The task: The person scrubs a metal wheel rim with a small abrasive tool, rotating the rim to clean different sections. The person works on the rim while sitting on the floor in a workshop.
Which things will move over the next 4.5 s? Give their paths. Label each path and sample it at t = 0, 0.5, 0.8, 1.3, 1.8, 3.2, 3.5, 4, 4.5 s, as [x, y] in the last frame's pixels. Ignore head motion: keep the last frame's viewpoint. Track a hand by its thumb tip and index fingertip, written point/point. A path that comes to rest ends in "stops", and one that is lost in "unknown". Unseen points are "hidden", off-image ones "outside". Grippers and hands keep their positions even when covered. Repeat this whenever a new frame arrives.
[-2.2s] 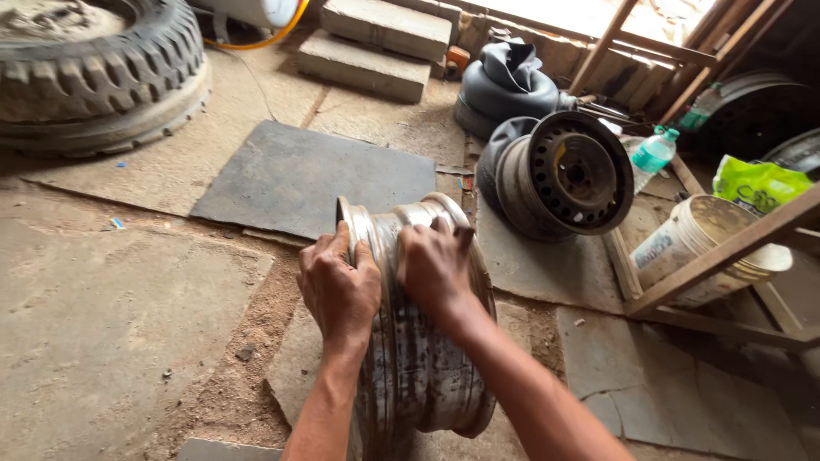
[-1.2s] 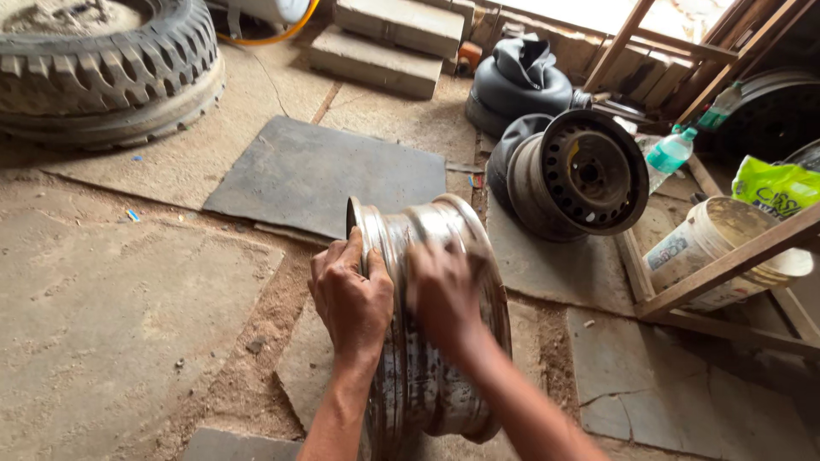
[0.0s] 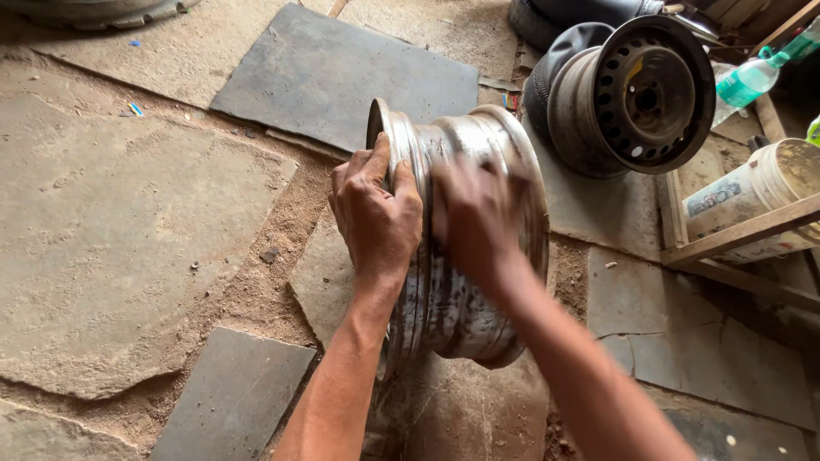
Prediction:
left hand: [403, 168]/[383, 142] [404, 175]/[386, 147] [402, 173]/[384, 145] [399, 162]/[382, 137] [399, 146]/[384, 123] [397, 148]/[380, 123] [398, 143]/[381, 122] [395, 151]/[378, 127] [392, 164]/[373, 142]
right hand: [438, 182]/[433, 183] [459, 172]/[458, 156] [463, 254]/[461, 224] [445, 270]/[450, 245] [446, 281]/[450, 259] [448, 275]/[439, 252] [435, 172]/[429, 164] [427, 156]/[425, 153] [426, 164]/[421, 158]

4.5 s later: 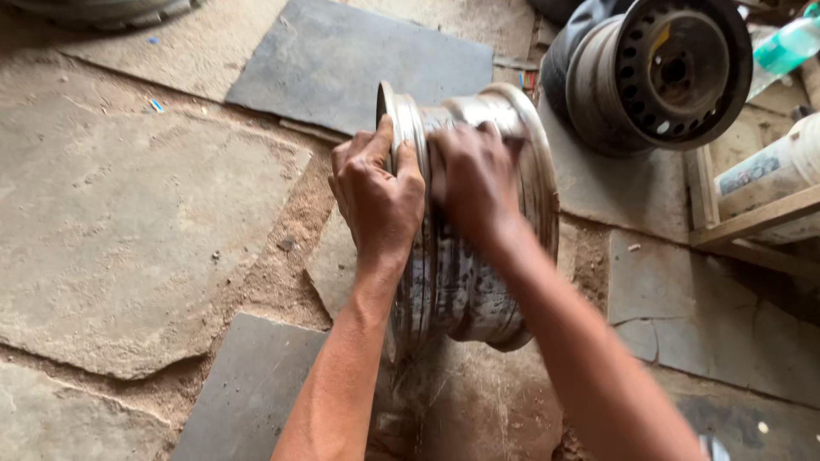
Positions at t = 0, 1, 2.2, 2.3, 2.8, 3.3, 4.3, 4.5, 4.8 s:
silver metal wheel rim: [465, 218] [469, 210] [466, 236] [465, 236] [463, 242] [456, 236] [451, 211] [449, 207] [443, 211]
small brown piece of sandpaper: hidden hidden [469, 171] [467, 174] [462, 215] [448, 201] hidden hidden hidden
left hand: [403, 148]/[384, 126] [403, 138]/[388, 116] [452, 174]/[451, 143] [454, 192]/[457, 167] [481, 238]/[446, 202] [466, 241]/[445, 204] [430, 230]/[431, 189] [407, 206]/[413, 182] [434, 232]/[424, 206]
right hand: [437, 147]/[433, 141] [457, 197]/[450, 170] [466, 193]/[468, 156] [470, 193]/[470, 156] [476, 128]/[469, 114] [487, 144]/[486, 122] [469, 91]/[476, 101] stops

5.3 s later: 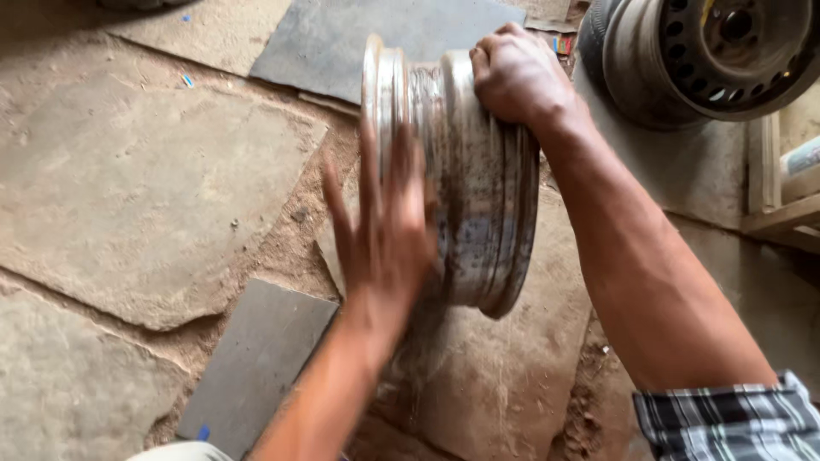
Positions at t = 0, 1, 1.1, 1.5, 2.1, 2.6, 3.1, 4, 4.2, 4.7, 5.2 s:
silver metal wheel rim: [448, 177] [448, 179] [447, 179] [443, 181] [446, 179] [447, 182] [447, 181] [448, 176] [441, 184] [440, 186] [441, 202]
left hand: [407, 188]/[416, 137] [423, 151]/[434, 110] [426, 207]/[436, 147] [437, 196]/[433, 155] [437, 147]/[437, 114] [438, 167]/[433, 130] [450, 205]/[443, 172] [415, 164]/[416, 163] [411, 171]/[410, 147] [426, 195]/[417, 184] [422, 170]/[436, 137]
right hand: [474, 44]/[477, 53] [474, 47]/[477, 59] [474, 49]/[476, 59] [474, 53]/[476, 63] [475, 53]/[476, 60] [479, 48]/[480, 55] [479, 47]/[480, 55] [478, 50]/[481, 56] [473, 50]/[471, 58] [471, 62]/[468, 64] [484, 110]/[479, 103]

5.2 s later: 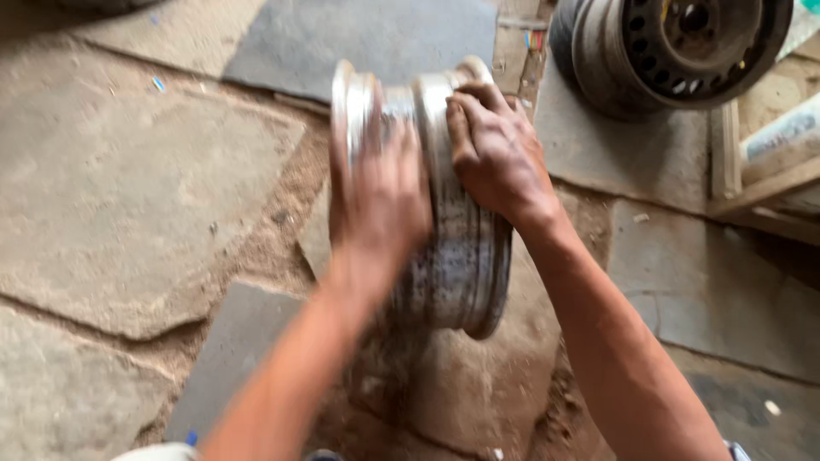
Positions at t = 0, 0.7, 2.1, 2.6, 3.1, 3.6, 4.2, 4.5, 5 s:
silver metal wheel rim: [420, 199] [420, 212] [423, 212] [421, 212] [414, 210] [421, 211] [429, 209] [442, 214] [451, 216]
small brown piece of sandpaper: hidden hidden hidden hidden hidden hidden hidden [436, 178] [429, 160]
left hand: [400, 169]/[412, 136] [427, 236]/[419, 201] [405, 173]/[411, 160] [400, 209]/[389, 191] [396, 222]/[386, 196] [403, 197]/[400, 170] [417, 190]/[409, 141] [433, 230]/[428, 150] [393, 143]/[356, 113]
right hand: [456, 108]/[452, 101] [465, 119]/[458, 108] [469, 139]/[465, 121] [466, 132]/[462, 117] [466, 149]/[460, 126] [473, 154]/[467, 132] [481, 152]/[488, 119] [447, 193]/[449, 151] [429, 232]/[438, 188]

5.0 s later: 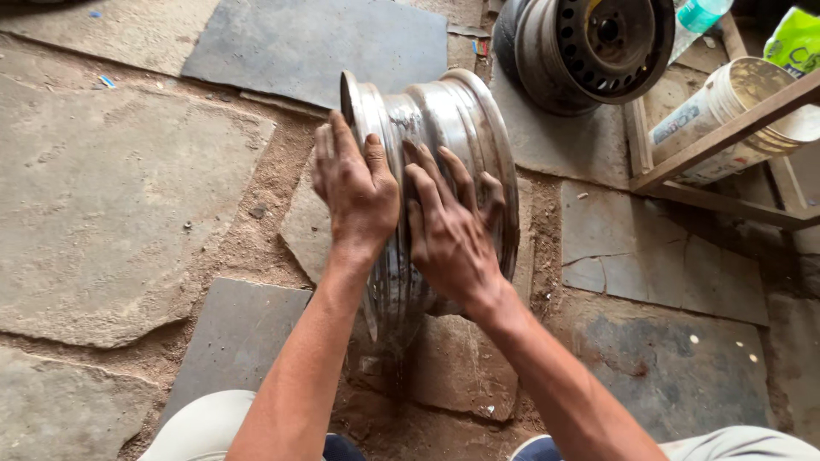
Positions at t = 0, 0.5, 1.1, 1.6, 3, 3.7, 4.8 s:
small brown piece of sandpaper: [411, 149] [415, 169] [419, 195] [406, 180] hidden hidden [421, 173]
left hand: [376, 135]/[337, 109] [373, 134]/[347, 108] [365, 125]/[343, 104] [362, 126]/[340, 103] [362, 129]/[341, 104] [362, 132]/[343, 107] [381, 171]/[350, 137]
right hand: [415, 212]/[419, 174] [404, 185]/[413, 140] [411, 244]/[421, 206] [400, 218]/[407, 172] [407, 166]/[404, 138] [399, 221]/[396, 186] [413, 185]/[426, 183]

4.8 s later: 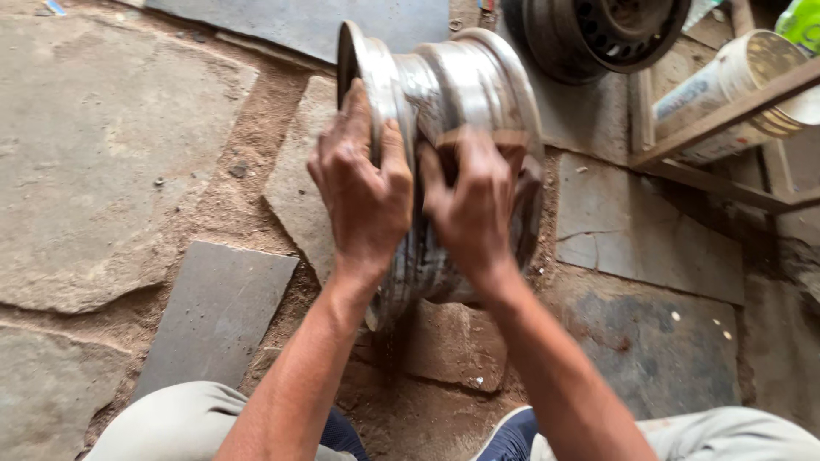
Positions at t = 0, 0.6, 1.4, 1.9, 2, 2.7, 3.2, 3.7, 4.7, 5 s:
silver metal wheel rim: [438, 169] [435, 160] [437, 154] [441, 172] [440, 175] [439, 176] [438, 179] [435, 183] stops
small brown piece of sandpaper: [430, 131] [415, 89] [438, 156] [434, 171] [432, 162] [422, 103] [415, 64] [412, 61] [440, 100] [451, 116]
left hand: [388, 125]/[354, 86] [381, 104]/[357, 66] [384, 108]/[355, 71] [384, 110]/[365, 76] [389, 116]/[357, 77] [382, 117]/[351, 84] [382, 114]/[352, 79] [387, 126]/[356, 92] [387, 133]/[355, 98] [386, 124]/[360, 88]
right hand: [421, 144]/[435, 143] [417, 111]/[431, 116] [445, 177]/[445, 161] [433, 197]/[445, 183] [428, 149]/[436, 142] [412, 63]/[415, 65] [431, 56]/[428, 61] [429, 65]/[432, 71] [446, 144]/[455, 125] [449, 122]/[458, 112]

